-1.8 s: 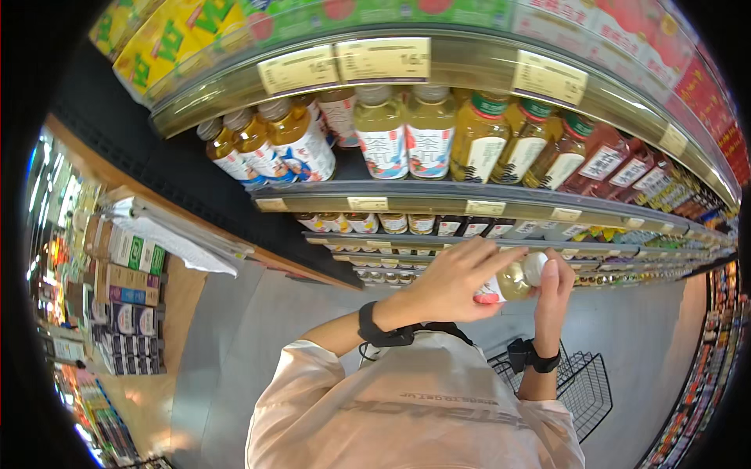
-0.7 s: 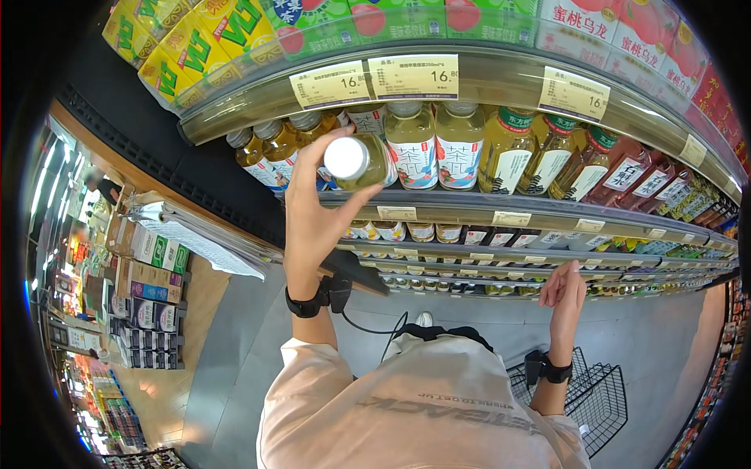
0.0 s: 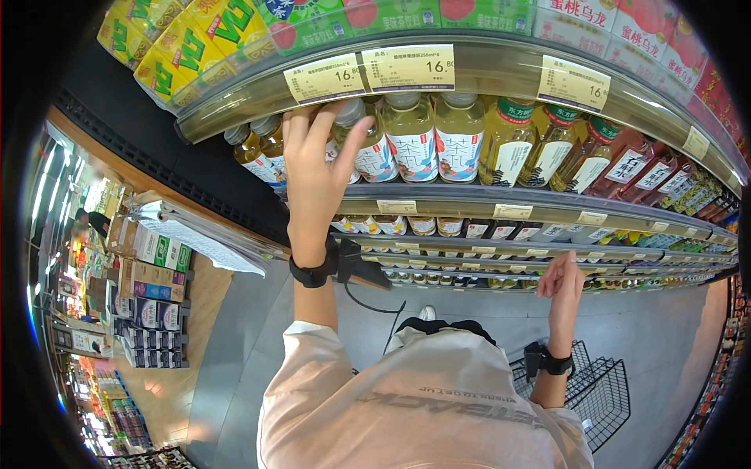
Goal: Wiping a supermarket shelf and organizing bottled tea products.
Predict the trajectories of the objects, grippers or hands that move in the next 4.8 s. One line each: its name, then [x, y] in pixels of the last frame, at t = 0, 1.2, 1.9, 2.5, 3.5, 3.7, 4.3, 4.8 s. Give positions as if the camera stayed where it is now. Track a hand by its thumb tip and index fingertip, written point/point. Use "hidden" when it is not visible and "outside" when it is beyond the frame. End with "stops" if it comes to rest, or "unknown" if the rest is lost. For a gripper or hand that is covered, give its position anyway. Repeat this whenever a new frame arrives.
yellow tea bottle with blue whale label: hidden [323, 152] [305, 155] [286, 159] [289, 145] [280, 146] [245, 213] outside
left hand: [369, 132]/[351, 103] [323, 119]/[301, 105] [313, 133]/[289, 120] [320, 132]/[297, 115] [362, 140]/[340, 119] [347, 139]/[332, 117] [294, 177]/[234, 159] [453, 372]/[449, 280]
right hand: [575, 254]/[549, 276] [581, 263]/[558, 283] [577, 266]/[553, 286] [565, 260]/[539, 281] [538, 266]/[512, 286] [532, 271]/[505, 293] [549, 322]/[519, 336] [475, 415]/[514, 372]

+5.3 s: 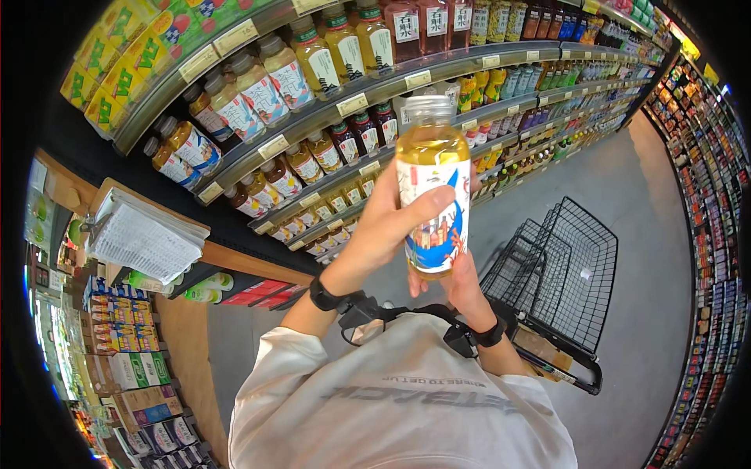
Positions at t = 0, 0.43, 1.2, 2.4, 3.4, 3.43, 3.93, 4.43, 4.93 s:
yellow tea bottle with blue whale label: [432, 190] [423, 183] [422, 181] [404, 175] [423, 243] [425, 241] [418, 240] stops
left hand: [444, 188]/[436, 141] [434, 209]/[426, 139] [421, 185]/[418, 135] [424, 191]/[380, 128] [407, 276]/[428, 204] [408, 277]/[429, 204] [394, 282]/[413, 225] [391, 291]/[411, 235] [393, 294]/[409, 230]
right hand: [455, 257]/[414, 245] [468, 245]/[399, 254] [470, 233]/[401, 231] [440, 214]/[389, 217] [434, 220]/[440, 225] [438, 217]/[441, 224] [454, 206]/[446, 216] [455, 208]/[417, 200] [473, 209]/[443, 211]

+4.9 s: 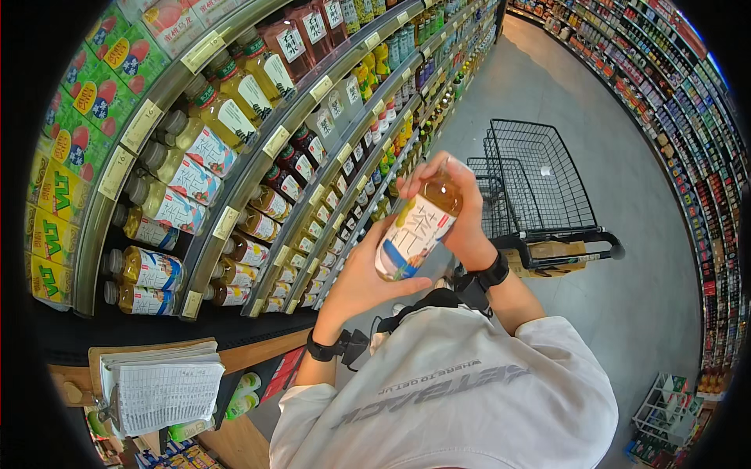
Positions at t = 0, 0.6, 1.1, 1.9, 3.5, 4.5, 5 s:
yellow tea bottle with blue whale label: [419, 223] [403, 232] [410, 215] [494, 142] hidden hidden hidden
left hand: [426, 280]/[401, 218] [373, 244]/[412, 254] [401, 231]/[398, 199] [443, 186]/[443, 174] [299, 150]/[301, 149] [150, 252]/[116, 275] [156, 251]/[121, 287]
right hand: [452, 163]/[427, 180] [439, 170]/[414, 169] [434, 166]/[415, 175] [516, 124]/[507, 132] [517, 223]/[519, 223] [498, 140]/[500, 147] [464, 121]/[463, 126]

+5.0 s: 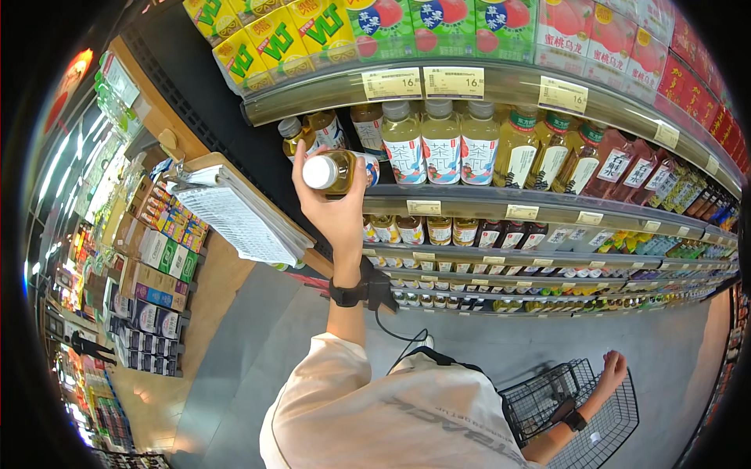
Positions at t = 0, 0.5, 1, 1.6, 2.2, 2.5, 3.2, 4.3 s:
yellow tea bottle with blue whale label: [340, 171] [493, 252] [553, 299] [559, 309] [541, 287] [534, 293] [543, 285] [589, 367]
left hand: [361, 162]/[304, 142] [515, 254]/[506, 199] [576, 311]/[574, 244] [582, 331]/[584, 255] [569, 285]/[574, 253] [555, 287]/[583, 253] [570, 307]/[581, 268] [576, 359]/[587, 349]
right hand: [616, 353]/[612, 353] [519, 338]/[542, 282] [531, 352]/[538, 294] [544, 363]/[542, 297] [505, 332]/[546, 291] [518, 364]/[512, 308] [522, 326]/[550, 286] [610, 374]/[614, 380]

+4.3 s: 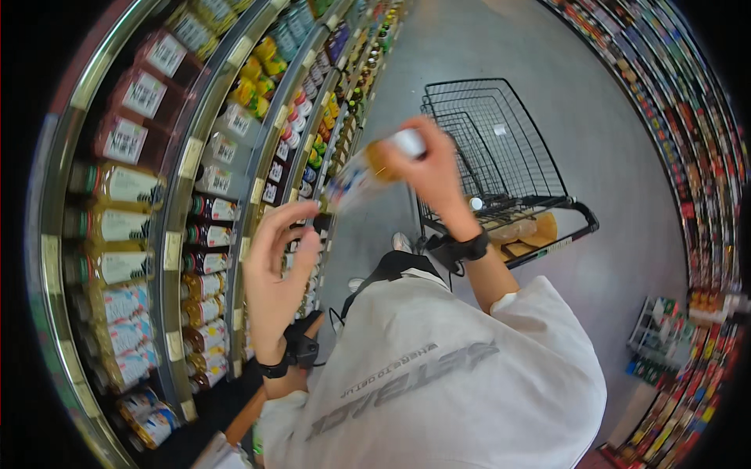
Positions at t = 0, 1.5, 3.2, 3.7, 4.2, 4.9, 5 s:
yellow tea bottle with blue whale label: [371, 171] [486, 182] hidden hidden hidden [470, 190] [470, 190]
yellow tea bottle with blue whale label: hidden hidden [122, 376] [126, 385] [133, 416] [190, 306] [198, 299]
left hand: [312, 236]/[310, 209] outside [115, 358]/[103, 376] [126, 365]/[114, 385] [136, 381]/[129, 419] [182, 306]/[146, 298] [188, 299]/[154, 285]
right hand: [384, 148]/[401, 137] [481, 177]/[493, 173] [445, 109]/[444, 104] [433, 111]/[431, 109] [413, 108]/[410, 105] [259, 327]/[221, 277] [263, 337]/[225, 284]

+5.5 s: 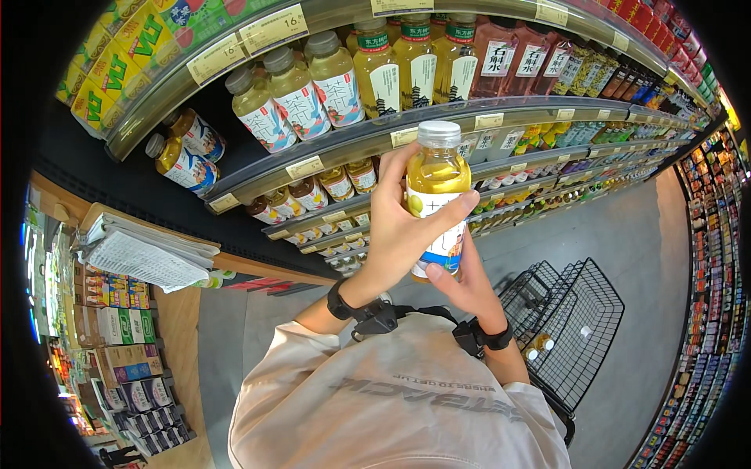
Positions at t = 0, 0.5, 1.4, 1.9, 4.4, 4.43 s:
yellow tea bottle with blue whale label: [438, 202] [448, 190] [505, 239] [502, 271] [521, 280] [521, 280]
left hand: [473, 203]/[433, 151] [484, 225]/[450, 152] [489, 278]/[478, 181] [460, 312]/[485, 266] [477, 322]/[498, 260] [477, 322]/[498, 260]
right hand: [424, 267]/[437, 215] [431, 257]/[458, 200] [517, 223]/[519, 212] [529, 260]/[530, 259] [562, 274]/[561, 275] [561, 275]/[561, 275]

